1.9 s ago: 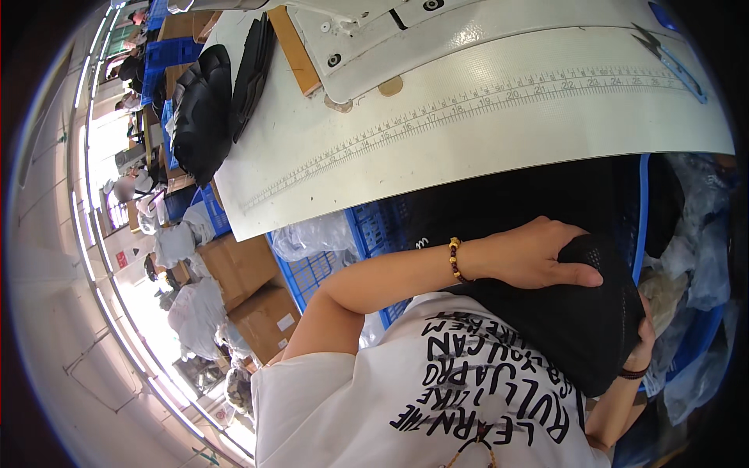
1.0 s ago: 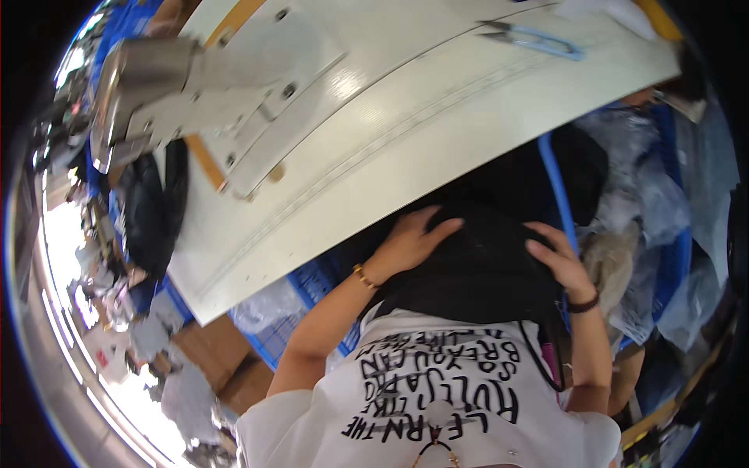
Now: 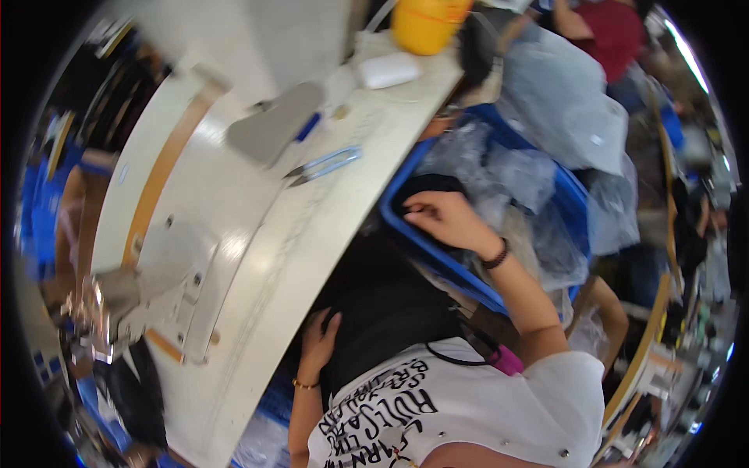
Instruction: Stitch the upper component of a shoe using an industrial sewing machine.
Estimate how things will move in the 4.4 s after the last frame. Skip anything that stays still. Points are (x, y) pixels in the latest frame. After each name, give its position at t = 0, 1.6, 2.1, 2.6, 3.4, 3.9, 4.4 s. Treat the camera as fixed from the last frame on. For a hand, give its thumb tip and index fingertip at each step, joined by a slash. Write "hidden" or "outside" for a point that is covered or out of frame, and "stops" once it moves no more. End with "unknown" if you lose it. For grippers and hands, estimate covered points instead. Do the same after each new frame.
left hand: (337, 316)/(330, 308) (360, 307)/(348, 293) (391, 316)/(386, 295) (416, 352)/(409, 307) (416, 354)/(407, 311) (418, 343)/(404, 297) (399, 317)/(379, 288)

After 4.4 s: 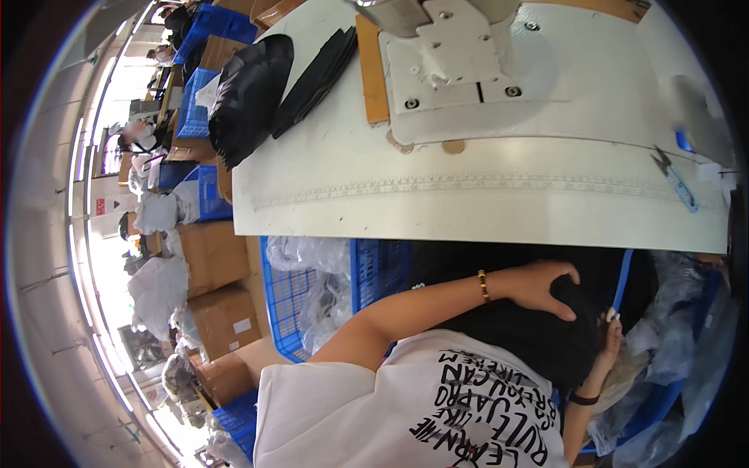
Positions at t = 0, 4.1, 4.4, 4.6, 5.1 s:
left hand: (567, 323)/(572, 284) (571, 252)/(567, 259) (574, 252)/(569, 256) (571, 254)/(567, 254) (545, 264)/(547, 258)

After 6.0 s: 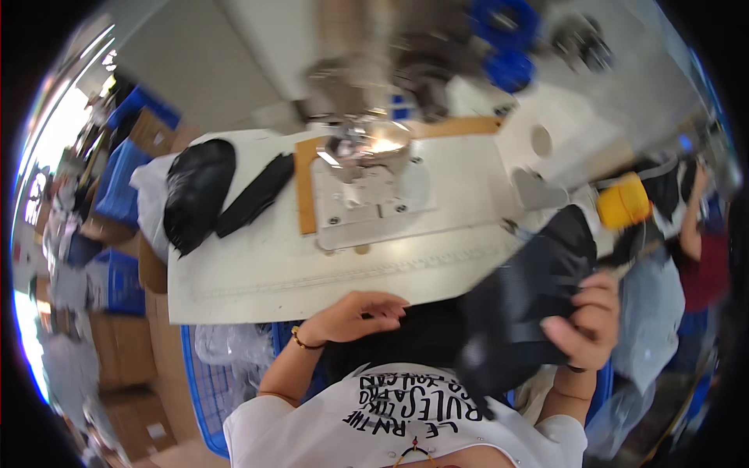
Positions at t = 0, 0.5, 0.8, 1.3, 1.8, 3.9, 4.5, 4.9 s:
black shoe upper: (524, 307) (392, 205) (378, 199) (378, 208) (379, 209) (379, 206) (398, 203) (407, 197)
black leather trim strip: hidden (256, 206) (249, 217) (266, 218) (254, 231) (255, 229) (290, 237) (310, 237)
left hand: (390, 322)/(403, 304) (282, 185)/(273, 169) (284, 189)/(279, 168) (351, 212)/(360, 181) (350, 209)/(361, 179) (333, 200)/(349, 175) (359, 200)/(366, 167) (369, 194)/(365, 177)
right hand: (544, 327)/(547, 321) (430, 215)/(402, 201) (416, 214)/(388, 197) (427, 228)/(383, 202) (429, 230)/(381, 200) (427, 215)/(412, 189) (427, 159)/(422, 148) (423, 159)/(422, 147)

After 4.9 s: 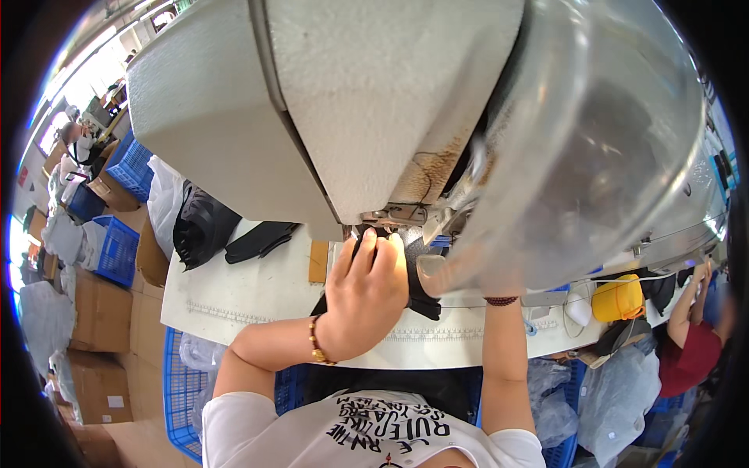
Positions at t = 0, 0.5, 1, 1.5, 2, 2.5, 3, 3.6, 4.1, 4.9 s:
black shoe upper: (419, 278) (397, 265) (395, 266) (394, 259) (397, 255) (389, 260) (388, 254) (388, 245) (384, 248) (380, 246)
black leather trim strip: (324, 302) (347, 266) (369, 273) (371, 262) (382, 288) (390, 274) (394, 263) (407, 267) stops
left hand: (386, 274)/(387, 257) (356, 294)/(366, 267) (371, 308)/(387, 281) (376, 299)/(390, 272) (358, 308)/(384, 277) (374, 313)/(392, 293) (377, 306)/(395, 286) (384, 289)/(398, 264) (381, 298)/(395, 268) (383, 298)/(393, 269)
right hand: (441, 240)/(443, 228) (409, 297)/(415, 271) (412, 303)/(415, 284) (415, 295)/(421, 285) (411, 297)/(428, 261) (417, 305)/(422, 285) (422, 296)/(424, 284) (422, 279)/(426, 262) (424, 277)/(428, 255) (421, 283)/(434, 253)

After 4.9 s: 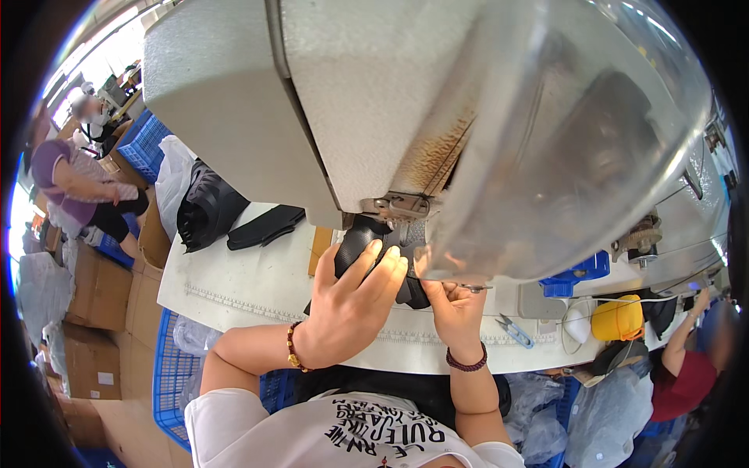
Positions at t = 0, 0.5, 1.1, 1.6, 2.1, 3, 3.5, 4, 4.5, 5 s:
black shoe upper: (384, 243) (394, 243) (402, 248) (406, 239) (401, 276) (400, 278) (398, 289) (398, 284) (387, 282) (391, 290)
black leather trim strip: (407, 271) (410, 269) (390, 272) (375, 244) (383, 233) (382, 230) hidden hidden hidden hidden
left hand: (382, 295)/(395, 267) (386, 279)/(400, 253) (374, 273)/(392, 243) (382, 282)/(396, 250) (365, 265)/(387, 245) (363, 260)/(388, 243) (371, 259)/(383, 242) (364, 266)/(386, 248) (368, 255)/(382, 239) (377, 259)/(384, 239)
right hand: (422, 284)/(437, 255) (429, 269)/(433, 256) (402, 274)/(406, 260) (399, 298)/(394, 281) (442, 281)/(445, 250) (431, 288)/(425, 263) (419, 280)/(417, 262) (420, 275)/(417, 259) (408, 268)/(409, 245) (412, 257)/(414, 232)

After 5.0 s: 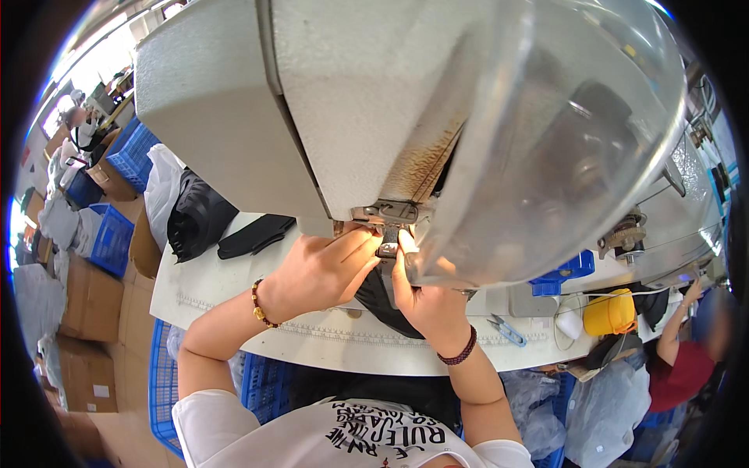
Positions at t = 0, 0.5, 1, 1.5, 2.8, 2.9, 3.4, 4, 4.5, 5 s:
black shoe upper: (382, 295) (374, 293) (385, 285) (386, 287) (393, 288) (393, 288) (391, 289) (384, 272) (372, 273) (383, 256)
black leather trim strip: hidden hidden hidden hidden hidden hidden hidden (365, 257) (322, 289) (374, 317)
left hand: (366, 264)/(373, 244) (358, 251)/(356, 226) (344, 268)/(370, 252) (352, 271)/(367, 255) (367, 270)/(379, 256) (366, 271)/(378, 255) (361, 272)/(377, 254) (367, 283)/(369, 271) (342, 269)/(358, 250) (362, 292)/(384, 262)
right hand: (401, 261)/(402, 236) (402, 265)/(401, 242) (423, 238)/(421, 223) (410, 269)/(405, 253) (405, 266)/(403, 250) (404, 266)/(402, 250) (403, 264)/(399, 251) (405, 259)/(403, 245) (396, 288)/(382, 261) (425, 280)/(418, 275)

